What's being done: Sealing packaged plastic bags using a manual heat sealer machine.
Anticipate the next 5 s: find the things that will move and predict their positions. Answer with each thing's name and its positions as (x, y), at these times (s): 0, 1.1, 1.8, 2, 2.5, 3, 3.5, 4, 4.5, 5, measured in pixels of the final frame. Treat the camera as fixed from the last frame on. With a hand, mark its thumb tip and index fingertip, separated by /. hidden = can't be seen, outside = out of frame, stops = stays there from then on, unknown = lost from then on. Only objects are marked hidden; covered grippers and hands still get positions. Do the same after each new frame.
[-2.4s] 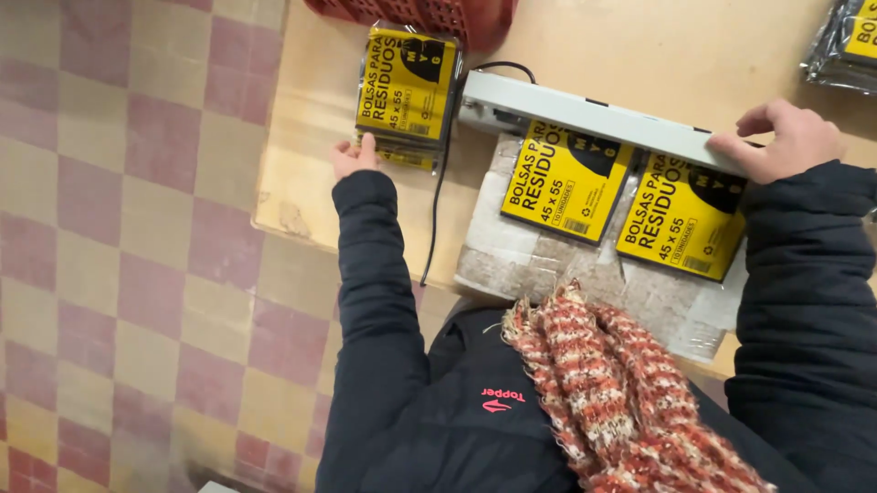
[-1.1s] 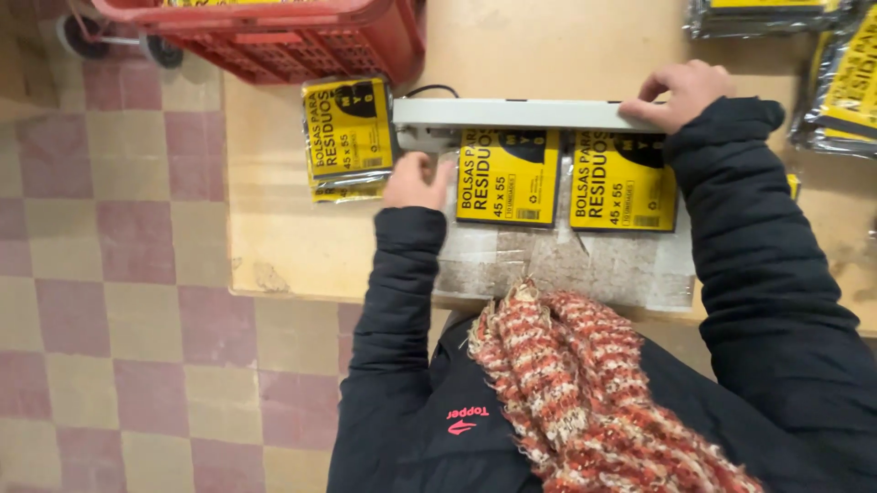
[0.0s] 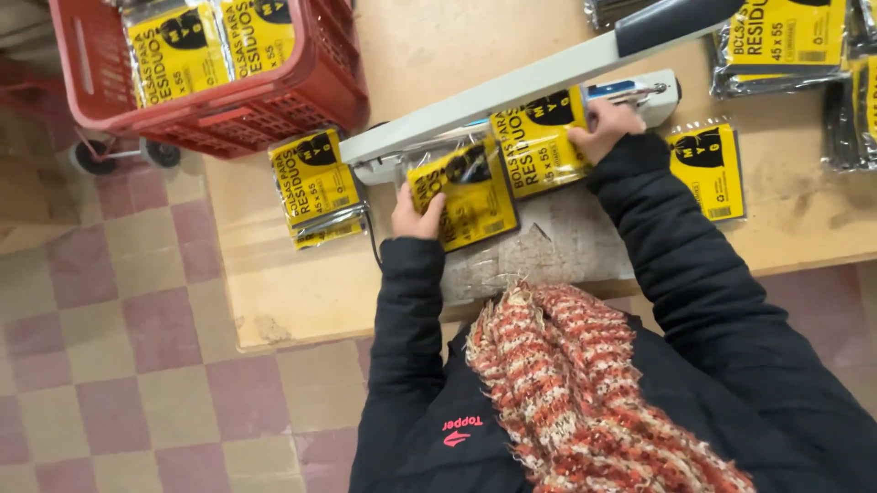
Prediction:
yellow garbage bag pack: (462, 192) (667, 188) (716, 173) stops
yellow garbage bag pack: (315, 175) (315, 175) (338, 182) (347, 179) (322, 186) (468, 252) (525, 240) (506, 230) (462, 195) (468, 193)
yellow garbage bag pack: hidden hidden hidden hidden hidden hidden hidden (565, 225) (567, 183) (573, 171)
left hand: (440, 195)/(422, 179) (383, 227)/(368, 215) (318, 223)/(308, 230) (329, 218)/(319, 227) (318, 212)/(305, 205) (439, 272)/(434, 244) (470, 226)/(474, 219) (457, 198)/(453, 198) (417, 170)/(404, 173) (468, 188)/(444, 171)
right hand: (568, 131)/(590, 120) (699, 184)/(708, 157) (666, 190)/(669, 179) (633, 197)/(645, 193) (486, 246)/(482, 228) (494, 241)/(484, 222) (567, 207)/(557, 208) (593, 179)/(585, 176) (613, 120)/(619, 102) (582, 131)/(599, 118)

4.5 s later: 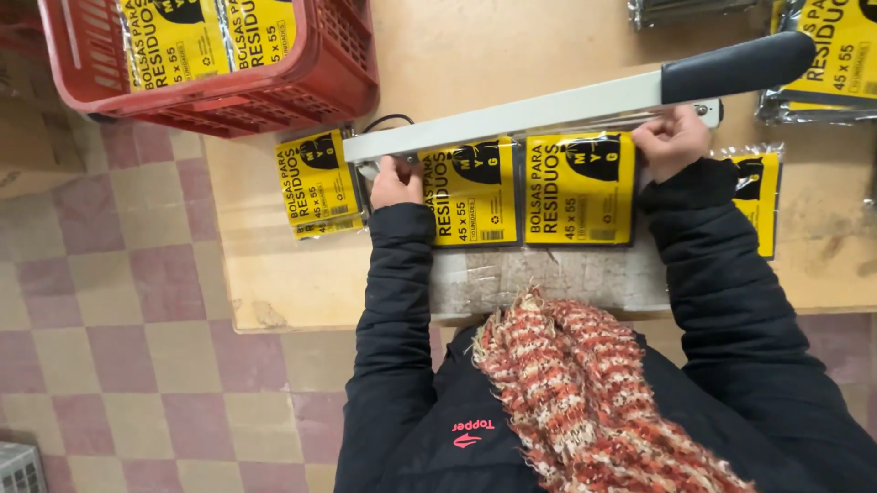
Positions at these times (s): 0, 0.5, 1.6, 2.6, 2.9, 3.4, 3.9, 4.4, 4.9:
heat sealer lever arm: (575, 104) (575, 104) (575, 104) (532, 123) (553, 129) (556, 129) (556, 128) (543, 131) (553, 127)
yellow garbage bag pack: (466, 193) (472, 193) (461, 183) (474, 190) (486, 200) (486, 200) (486, 199) (476, 199) (475, 194)
left hand: (418, 164)/(405, 166) (472, 190)/(448, 168) (548, 240)/(559, 171) (552, 238)/(555, 174) (421, 215)/(412, 207) (313, 209)/(284, 215) (440, 203)/(421, 195) (467, 199)/(420, 193) (458, 196)/(419, 188)
right hand: (639, 128)/(648, 107) (603, 141)/(623, 128) (593, 174)/(617, 121) (578, 112)/(607, 86) (600, 124)/(627, 101) (608, 118)/(638, 106) (602, 115)/(630, 103) (586, 118)/(606, 111) (620, 89)/(626, 87)

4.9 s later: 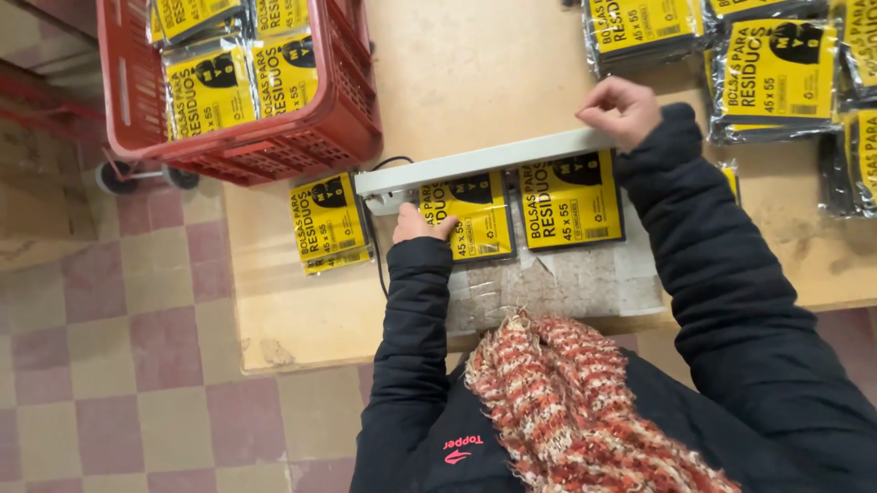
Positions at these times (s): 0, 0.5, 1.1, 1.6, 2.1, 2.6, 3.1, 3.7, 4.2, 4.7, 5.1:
heat sealer lever arm: (528, 151) (549, 150) stops
yellow garbage bag pack: (466, 218) (469, 222) (464, 235) (491, 245) (633, 222) (719, 225) (706, 229) stops
yellow garbage bag pack: (570, 199) (581, 155) (573, 178) (586, 212) (697, 219) hidden hidden hidden hidden hidden hidden
yellow garbage bag pack: (327, 215) (327, 215) (327, 215) (327, 215) (327, 215) (327, 215) (350, 210) (356, 210) (424, 273) (505, 293) (507, 299)
left hand: (451, 220)/(416, 215) (445, 229)/(431, 220) (441, 242)/(434, 226) (467, 248)/(467, 232) (597, 215)/(583, 203) (399, 256)/(393, 267) (331, 234)/(322, 247) (331, 218)/(320, 223) (389, 308)/(371, 298) (459, 288)/(464, 283) (464, 294)/(468, 289)
right hand: (580, 117)/(586, 115) (600, 141)/(641, 101) (603, 181)/(601, 171) (613, 219)/(606, 209) (670, 248)/(683, 211) (750, 233)/(760, 208) (683, 218)/(687, 200) (536, 263)/(534, 256) (447, 257)/(436, 242) (565, 264)/(549, 252) (654, 262)/(633, 262)

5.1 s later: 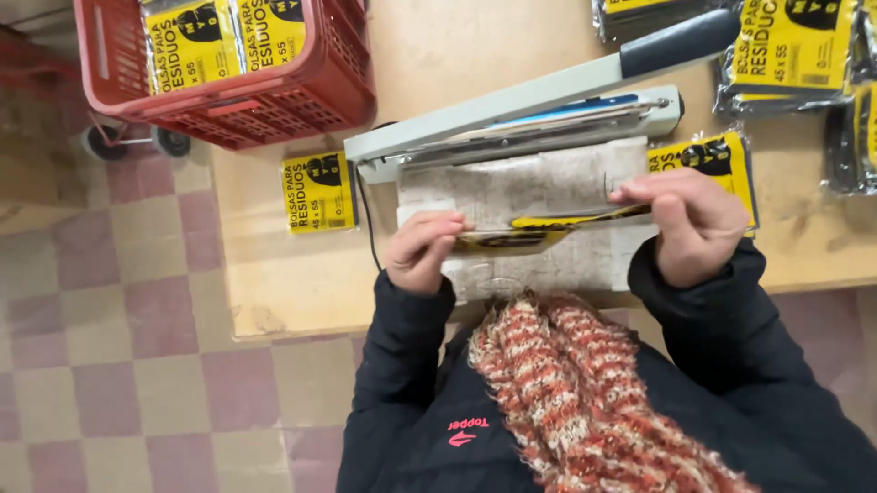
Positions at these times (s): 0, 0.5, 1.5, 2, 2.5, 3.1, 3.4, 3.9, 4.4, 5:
heat sealer lever arm: (545, 88) (545, 88) (545, 88) (545, 88) (545, 88) (523, 114) (518, 121) (510, 124) (533, 127) (531, 119)
yellow garbage bag pack: (500, 241) (467, 208) (456, 184) (459, 180) (458, 177) (453, 183) stops
yellow garbage bag pack: (582, 218) (592, 192) (571, 172) (570, 172) (567, 164) (559, 175) (556, 178) (557, 179) (586, 178) (586, 178)
left hand: (455, 235)/(459, 229) (410, 188)/(399, 181) (405, 166)/(395, 174) (509, 196)/(496, 151) (512, 193)/(502, 148) (555, 237)/(563, 175) (554, 237)/(561, 177) (555, 238)/(562, 178) (314, 193)/(289, 192) outside
right hand: (658, 190)/(635, 193) (636, 143)/(631, 132) (623, 123)/(613, 120) (529, 182)/(522, 144) (526, 177)/(519, 152) (552, 95)/(577, 82) (552, 103)/(575, 86) (551, 109)/(571, 90) (575, 109)/(596, 98) (573, 110)/(590, 98)

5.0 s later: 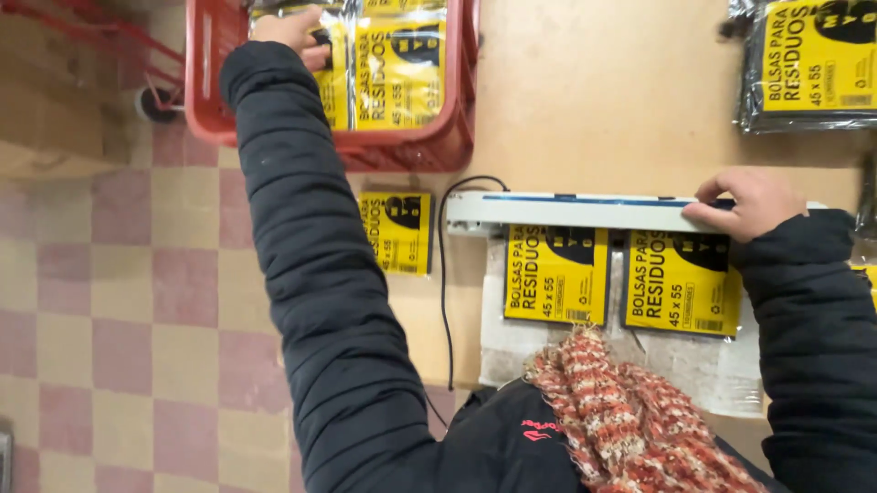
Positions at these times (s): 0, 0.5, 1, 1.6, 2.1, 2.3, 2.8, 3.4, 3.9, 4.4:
heat sealer lever arm: (644, 214) (645, 213) (658, 210) (732, 220) stops
yellow garbage bag pack: (555, 275) (555, 275) (555, 275) (555, 275) (555, 275) (577, 274) hidden hidden hidden hidden
yellow garbage bag pack: (682, 282) (682, 282) (682, 282) (685, 254) (693, 266) (603, 251) (629, 259) (774, 305) (814, 305) (814, 305)
yellow garbage bag pack: hidden outside outside (396, 247) (434, 259) (452, 270) (452, 270) (407, 258) (400, 225) (456, 268)
small stack of yellow packs: hidden (313, 7) outside (384, 251) (395, 235) stops
left hand: (317, 12)/(308, 22) outside outside (368, 270)/(369, 257) (446, 276)/(408, 266) (523, 253)/(490, 237) (550, 270)/(535, 254) (394, 267)/(374, 273) (374, 192)/(361, 192) (411, 280)/(407, 282)
right hand: (688, 211)/(705, 201) (698, 215)/(712, 203) (723, 196)/(738, 179) (698, 257)/(748, 244) (707, 258)/(710, 232) (634, 245)/(641, 227) (664, 264)/(679, 235) (762, 279)/(775, 273) (604, 281)/(610, 280) (528, 300)/(535, 249)

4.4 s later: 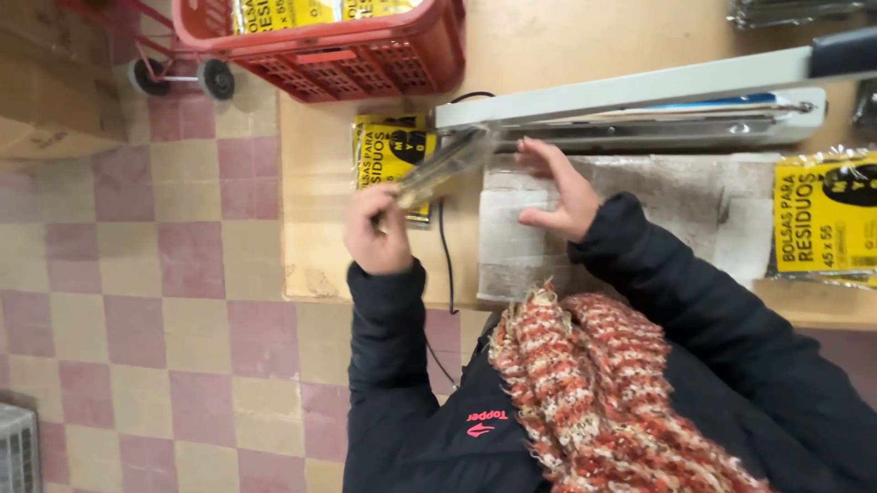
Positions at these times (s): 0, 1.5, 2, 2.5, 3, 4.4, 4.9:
heat sealer lever arm: (671, 85) (671, 85) (671, 85) (671, 85) (661, 65) (627, 121) (629, 114)
yellow garbage bag pack: (438, 164) (520, 164) (523, 160) (526, 154) (534, 144) (533, 162) (533, 162)
yellow garbage bag pack: hidden (635, 169) (635, 168) (638, 159) (651, 154) stops
left hand: (394, 197)/(391, 198) (465, 143)/(455, 140) (467, 138)/(457, 135) (519, 159)/(501, 127) (583, 187)/(571, 130) outside outside
right hand: (520, 208)/(525, 151) (689, 127)/(719, 103) (686, 123)/(712, 107) (622, 163)/(627, 131) (650, 88)/(661, 66) (654, 100)/(674, 86) (652, 90)/(674, 71)

